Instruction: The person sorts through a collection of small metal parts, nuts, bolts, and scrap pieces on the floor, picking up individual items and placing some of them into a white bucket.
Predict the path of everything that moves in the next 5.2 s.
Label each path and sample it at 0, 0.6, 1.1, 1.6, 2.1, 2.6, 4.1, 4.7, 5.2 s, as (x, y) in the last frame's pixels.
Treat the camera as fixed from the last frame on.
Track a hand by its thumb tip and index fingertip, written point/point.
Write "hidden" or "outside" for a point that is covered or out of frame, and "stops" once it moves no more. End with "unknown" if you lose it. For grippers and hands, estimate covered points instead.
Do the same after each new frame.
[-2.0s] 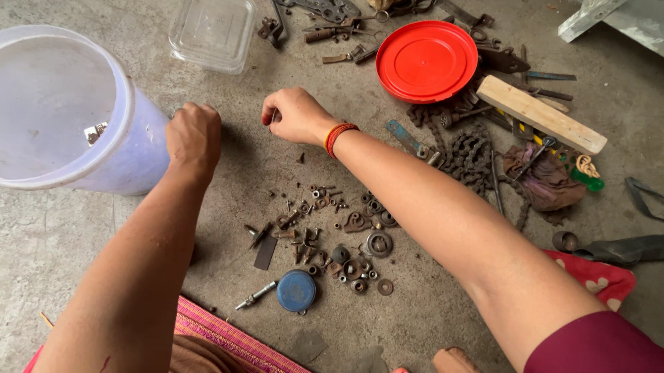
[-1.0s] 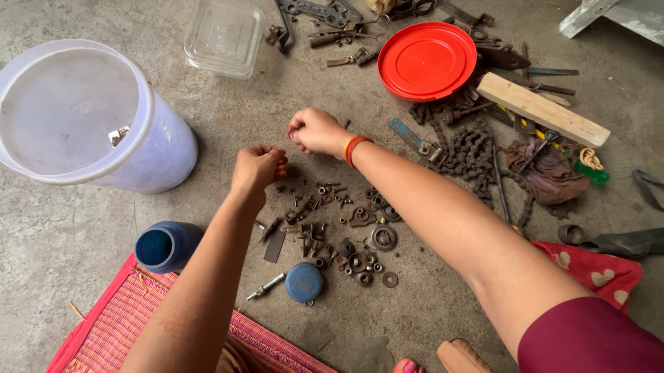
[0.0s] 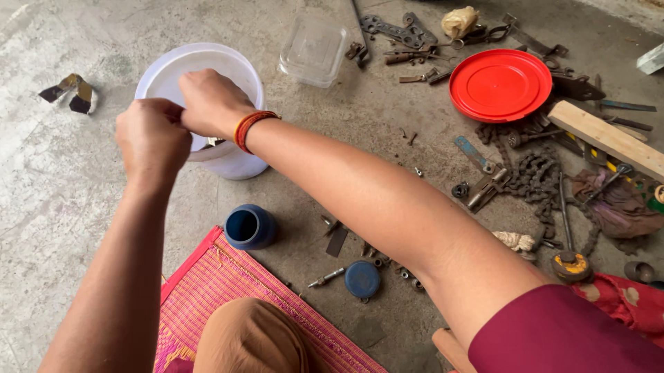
left hand: (177, 122)/(181, 109) (303, 98)/(299, 80) (373, 143)/(376, 136) (377, 143)/(381, 134) (358, 137)/(362, 131) (373, 137)/(372, 135) (175, 124)/(170, 112) (163, 126)/(164, 118) (188, 121)/(191, 111)
right hand: (185, 112)/(196, 103) (305, 79)/(301, 76) (396, 128)/(390, 123) (397, 129)/(390, 126) (404, 127)/(397, 119) (404, 121)/(397, 122) (189, 110)/(180, 103) (214, 112)/(200, 114) (209, 112)/(202, 112)

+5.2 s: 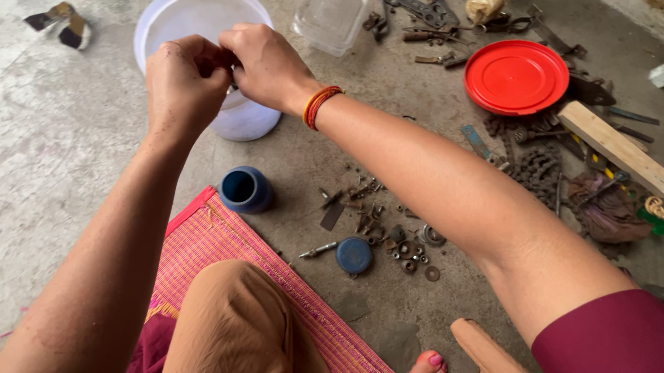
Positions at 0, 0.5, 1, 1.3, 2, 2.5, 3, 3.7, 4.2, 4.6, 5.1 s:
left hand: (218, 68)/(223, 58) (318, 95)/(329, 85) (337, 164)/(343, 158) (333, 146)/(340, 146) (347, 159)/(343, 157) (353, 159)/(344, 155) (329, 73)/(332, 66) (208, 57)/(218, 46) (244, 43)/(261, 26) (355, 145)/(359, 131) (377, 161)/(373, 163)
right hand: (241, 62)/(233, 61) (333, 89)/(327, 81) (405, 149)/(395, 143) (398, 151)/(389, 146) (365, 161)/(366, 153) (379, 134)/(383, 132) (341, 64)/(342, 65) (240, 50)/(229, 42) (275, 28)/(274, 21) (385, 118)/(380, 115) (403, 148)/(398, 143)

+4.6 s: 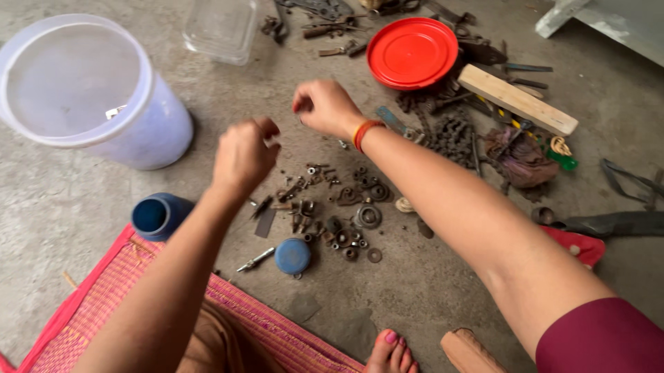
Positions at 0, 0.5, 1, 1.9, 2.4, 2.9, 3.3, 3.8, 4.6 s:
left hand: (275, 145)/(276, 131) (307, 157)/(305, 159) (259, 127)/(268, 127) (260, 123)/(267, 121) (132, 44)/(143, 21) (113, 99)/(112, 82) (96, 67)/(108, 52) (255, 52)/(262, 42) (322, 59)/(326, 45)
right hand: (303, 113)/(297, 111) (330, 139)/(324, 135) (316, 152)/(309, 146) (289, 147)/(285, 138) (188, 16)/(186, 13) (107, 61)/(98, 39) (117, 39)/(109, 30) (288, 11)/(282, 10) (349, 44)/(336, 28)

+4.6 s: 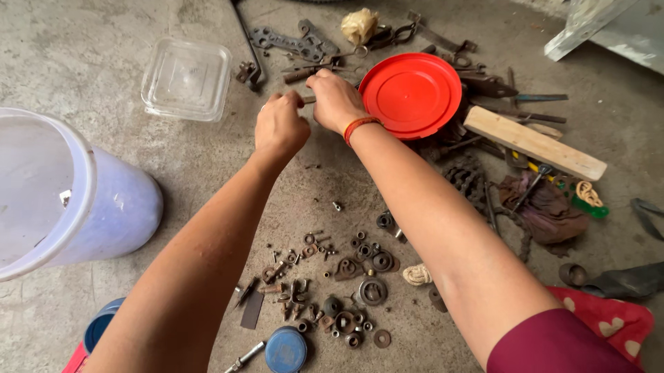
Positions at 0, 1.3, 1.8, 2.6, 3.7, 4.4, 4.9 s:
rusty metal cylinder: (298, 76) (298, 76) (303, 80) (285, 120) (181, 111) hidden hidden
flat rusty metal latch: (308, 99) (299, 115) (299, 116) hidden (196, 99) (30, 162) outside
left hand: (295, 122)/(299, 105) (277, 102)/(280, 52) (288, 95)/(295, 57) (282, 127)/(267, 114) (138, 116)/(148, 136) outside outside
right hand: (325, 101)/(308, 85) (305, 140)/(297, 114) (306, 144)/(305, 133) (308, 138)/(303, 126) (200, 106)/(176, 100) (54, 167)/(39, 171) (18, 183)/outside

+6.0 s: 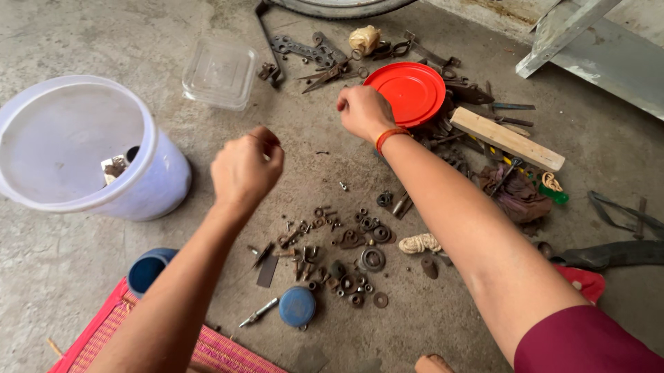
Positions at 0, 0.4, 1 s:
left hand: (272, 149)/(274, 145) (313, 148)/(312, 147) (312, 152)/(311, 152)
right hand: (348, 111)/(341, 109) (354, 111)/(344, 93) (350, 100)/(345, 97)

